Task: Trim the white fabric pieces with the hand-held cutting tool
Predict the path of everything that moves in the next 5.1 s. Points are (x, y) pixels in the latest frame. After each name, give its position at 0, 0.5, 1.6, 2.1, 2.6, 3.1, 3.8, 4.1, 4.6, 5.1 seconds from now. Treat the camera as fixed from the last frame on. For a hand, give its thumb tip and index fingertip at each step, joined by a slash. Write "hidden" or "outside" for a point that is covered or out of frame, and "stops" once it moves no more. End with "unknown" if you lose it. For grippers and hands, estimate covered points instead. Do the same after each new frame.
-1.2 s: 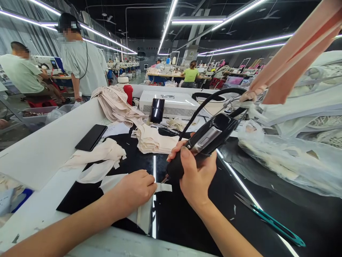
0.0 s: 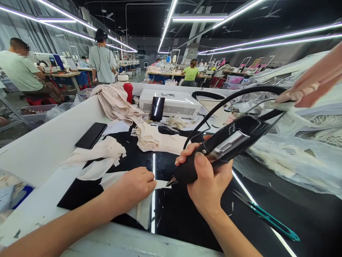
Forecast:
black hand-held cutting tool: (220, 148) (217, 153) (230, 177) (236, 177) (239, 183) (237, 182) (217, 159) (210, 154) (222, 165) (213, 159)
white fabric piece: (135, 196) (136, 196) (135, 183) (133, 183) (131, 181) (131, 181) (132, 182) (132, 182) stops
left hand: (146, 182)/(151, 189) (147, 181)/(150, 189) (144, 186)/(149, 190) (146, 188)/(155, 193) (143, 195)/(149, 200) (156, 241)/(162, 203) (157, 249)/(162, 204) (159, 249)/(163, 205) (159, 254)/(162, 212) (154, 251)/(158, 213)
right hand: (191, 150)/(201, 143) (192, 151)/(199, 149) (198, 172)/(207, 166) (198, 176)/(212, 169) (195, 180)/(216, 172) (194, 180)/(214, 171) (186, 160)/(198, 157) (183, 155)/(193, 152) (187, 167)/(197, 165) (181, 160)/(194, 155)

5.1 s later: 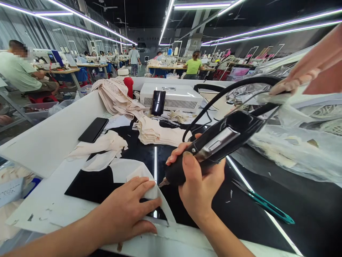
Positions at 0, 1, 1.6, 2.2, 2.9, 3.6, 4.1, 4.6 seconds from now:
black hand-held cutting tool: (214, 146) (219, 137) (275, 168) (256, 174) (221, 154) (217, 153) (221, 152) (220, 152)
white fabric piece: (136, 175) (141, 181) (153, 191) (146, 187) (146, 174) (150, 181) (154, 186) (156, 191)
left hand: (156, 234)/(160, 201) (128, 187)/(148, 186) (145, 194)/(146, 192) (166, 216)/(168, 217) (151, 192)/(160, 195) (148, 198)/(164, 205) (148, 201)/(166, 209) (156, 206)/(156, 197)
right hand: (181, 149)/(195, 144) (189, 141)/(199, 139) (232, 170)/(233, 163) (209, 178)/(219, 174) (191, 159)/(201, 146) (191, 155)/(203, 144) stops

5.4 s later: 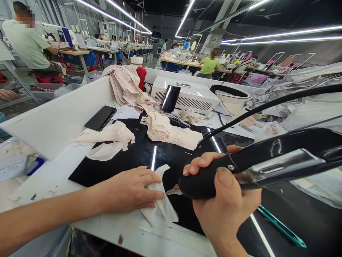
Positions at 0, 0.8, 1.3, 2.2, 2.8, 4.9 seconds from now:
black hand-held cutting tool: (259, 163) (258, 159) (259, 163) (255, 155) (241, 147) (280, 158)
white fabric piece: (159, 200) (155, 202) (154, 200) (156, 203) (156, 201) (173, 125)
left hand: (157, 205)/(162, 198) (152, 178)/(164, 185) (143, 171)/(156, 180) (144, 181)/(159, 190) (143, 180)/(159, 190) (160, 106)/(156, 109)
right hand: (214, 160)/(230, 149) (214, 160)/(227, 151) (214, 160)/(229, 149) (209, 151)/(225, 141) (201, 141)/(216, 136) (191, 123)/(187, 125)

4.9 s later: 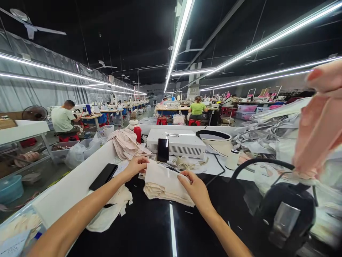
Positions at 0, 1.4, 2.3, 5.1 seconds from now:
white fabric piece: (166, 178) (165, 185) stops
left hand: (151, 160)/(149, 163) (158, 187)/(159, 177) (158, 189)/(158, 178) (127, 206)/(128, 210)
right hand: (179, 175)/(179, 176) (169, 185)/(165, 180) (166, 189)/(165, 180) outside/(142, 249)

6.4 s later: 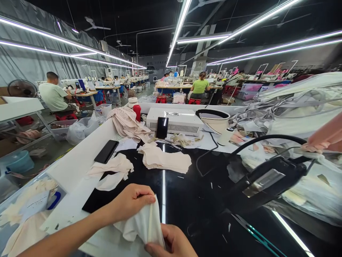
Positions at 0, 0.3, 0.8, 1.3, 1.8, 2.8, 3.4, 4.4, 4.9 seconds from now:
black hand-held cutting tool: (265, 184) (265, 184) (265, 184) (264, 185) (221, 174) (217, 173) (216, 174) (213, 173) (211, 173)
white fabric piece: (143, 223) (155, 217) (160, 221) (158, 221) (154, 214) (153, 212) (153, 212) (151, 210) (151, 213)
left hand: (156, 196)/(151, 207) (163, 191)/(166, 193) (167, 222)/(172, 229) (174, 221)/(181, 230) (176, 220)/(182, 229) (177, 219)/(182, 228) (173, 220)/(179, 227) (176, 220)/(180, 222) (177, 221)/(181, 222)

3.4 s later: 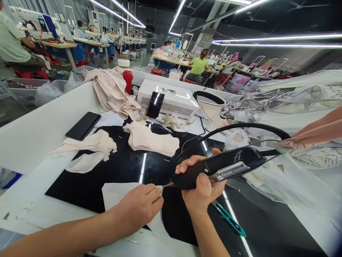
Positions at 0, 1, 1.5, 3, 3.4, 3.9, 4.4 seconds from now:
black hand-held cutting tool: (218, 168) (217, 168) (214, 167) (258, 210) (257, 213) (251, 208) (246, 211)
white fabric piece: (135, 201) (133, 200) (132, 201) (136, 193) (140, 198) (152, 206) (143, 201)
left hand: (153, 198)/(158, 203) (157, 199)/(160, 199) (157, 199)/(160, 198) (157, 201)/(161, 205) (159, 227)/(162, 223) (168, 242)/(169, 243) (159, 213)/(163, 205)
right hand: (199, 169)/(213, 150) (198, 170)/(214, 150) (194, 168)/(206, 153) (229, 207)/(240, 181) (226, 215)/(233, 190) (222, 209)/(229, 189) (216, 214)/(223, 195)

